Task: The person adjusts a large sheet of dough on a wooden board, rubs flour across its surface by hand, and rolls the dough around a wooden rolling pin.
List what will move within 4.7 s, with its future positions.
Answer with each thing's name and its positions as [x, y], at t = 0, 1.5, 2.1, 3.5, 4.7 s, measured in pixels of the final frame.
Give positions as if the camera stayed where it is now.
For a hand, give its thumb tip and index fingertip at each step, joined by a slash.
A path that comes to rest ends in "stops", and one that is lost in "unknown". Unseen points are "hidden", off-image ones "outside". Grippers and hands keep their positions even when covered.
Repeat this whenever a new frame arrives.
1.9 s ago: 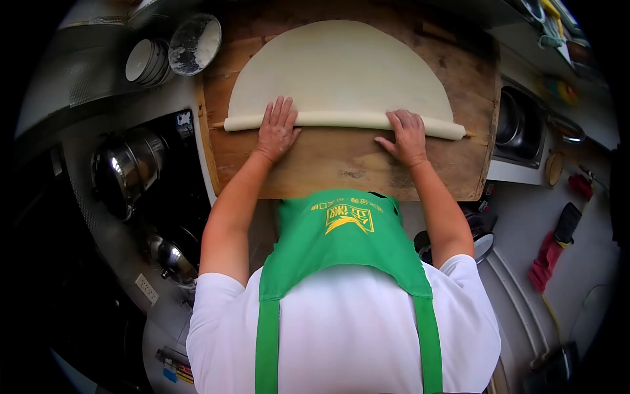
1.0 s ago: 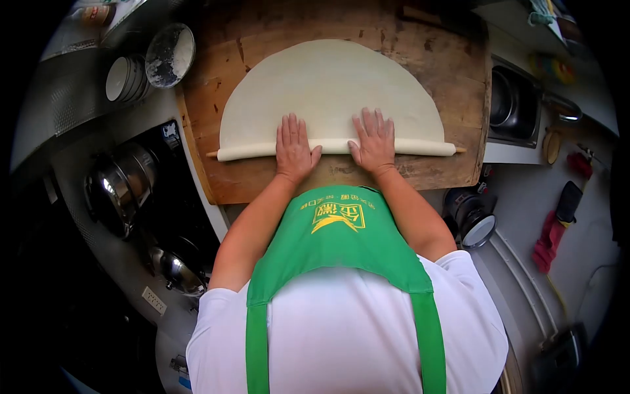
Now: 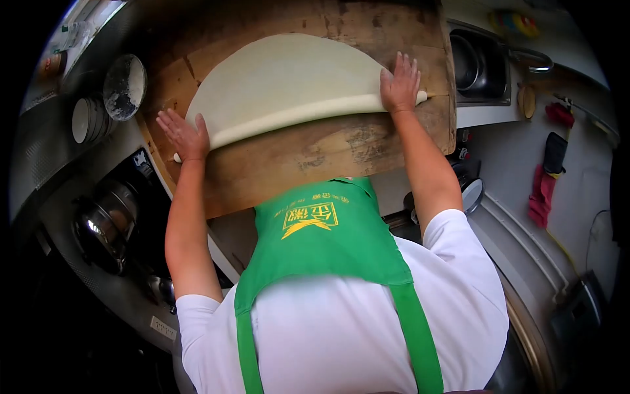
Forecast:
large dough sheet: [293, 87] [283, 108] [298, 113] [285, 95] [205, 154]
wooden rolling pin: [300, 114] [290, 125] [307, 135] [290, 104] [225, 149]
left hand: [199, 116]/[169, 109] [272, 108]/[245, 84] [243, 140]/[220, 121] [250, 128]/[241, 109] [184, 187]/[181, 181]
right hand: [384, 72]/[399, 54] [295, 110]/[294, 82] [350, 112]/[358, 88] [324, 108]/[323, 88] [246, 146]/[232, 134]

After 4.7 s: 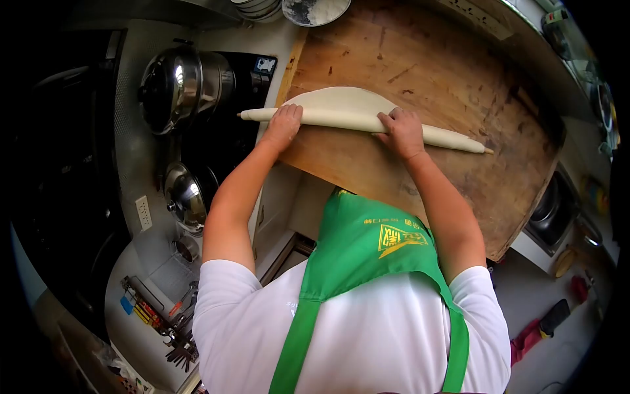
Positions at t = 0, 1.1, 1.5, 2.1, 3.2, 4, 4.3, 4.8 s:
large dough sheet: [343, 110] [426, 173] [427, 171] [419, 172] [451, 129] [450, 128] [448, 131] [426, 171]
wooden rolling pin: [362, 122] [424, 178] [426, 177] [418, 178] [450, 133] [449, 132] [449, 137] [426, 181]
left hand: [296, 119]/[299, 112] [410, 161]/[413, 133] [385, 138]/[395, 117] [345, 126]/[350, 104] [403, 84]/[388, 55] [362, 69]/[354, 47] [355, 99]/[363, 84] [386, 183]/[402, 162]
right hand: [380, 135]/[380, 117] [444, 183]/[456, 166] [469, 190]/[481, 177] [486, 209]/[498, 202] [499, 150]/[512, 146] [517, 170]/[532, 169] [487, 176]/[498, 164] [419, 201]/[434, 182]

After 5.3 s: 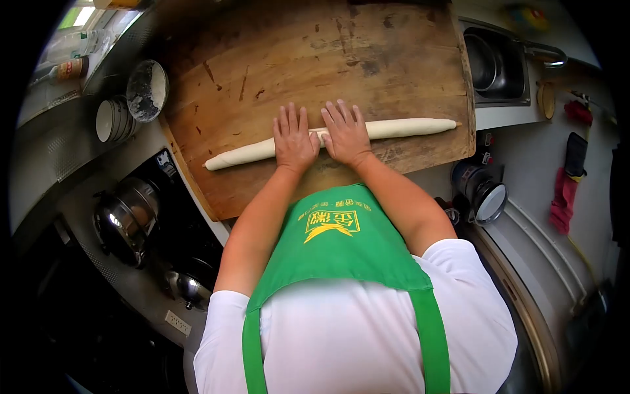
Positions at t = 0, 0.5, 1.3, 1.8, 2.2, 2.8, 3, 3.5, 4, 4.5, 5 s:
large dough sheet: [325, 136] [321, 119] [316, 89] [314, 69] [308, 42] [328, 134] [331, 131] [319, 123] [316, 123] [317, 123] [310, 116]
wooden rolling pin: [329, 136] [324, 118] [321, 91] [317, 72] [313, 42] [332, 132] [333, 130] [328, 126] [322, 132] stops
left hand: [313, 133]/[301, 108] [292, 79]/[276, 62] [222, 95]/[201, 86] [222, 81]/[211, 67] [261, 50]/[250, 50] [253, 154]/[245, 150] [315, 145]/[306, 121] [304, 120]/[280, 92] [282, 146]/[266, 124] [300, 133]/[305, 116] [306, 140]/[300, 113]
right hand: [324, 133]/[324, 111] [321, 73]/[327, 55] [389, 60]/[396, 43] [401, 39]/[408, 23] [326, 23]/[334, 20] [370, 112]/[375, 111] [317, 138]/[314, 118] [320, 108]/[326, 79] [354, 123]/[353, 106] [330, 109]/[326, 100] [319, 136]/[313, 112]

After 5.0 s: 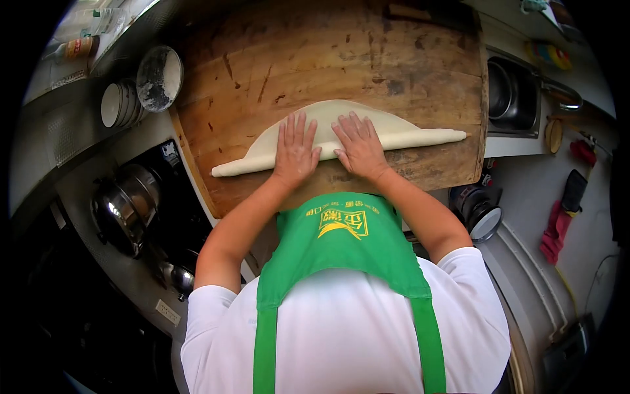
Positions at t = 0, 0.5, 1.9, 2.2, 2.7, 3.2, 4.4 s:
large dough sheet: [330, 131] [326, 103] [329, 92] [330, 83] [338, 122] [346, 127] [331, 72]
wooden rolling pin: [337, 149] [331, 102] [331, 102] [333, 86] [354, 160] [355, 177] [345, 130]
left hand: [322, 155]/[319, 127] [313, 95]/[300, 71] [230, 121]/[215, 107] [229, 103]/[211, 90] [272, 118]/[262, 95] [312, 80]/[295, 81] [294, 52]/[303, 33]
right hand: [336, 152]/[333, 128] [324, 88]/[324, 70] [419, 94]/[430, 79] [425, 71]/[439, 60] [365, 153]/[372, 127] [350, 189]/[351, 172] [332, 131]/[330, 108]

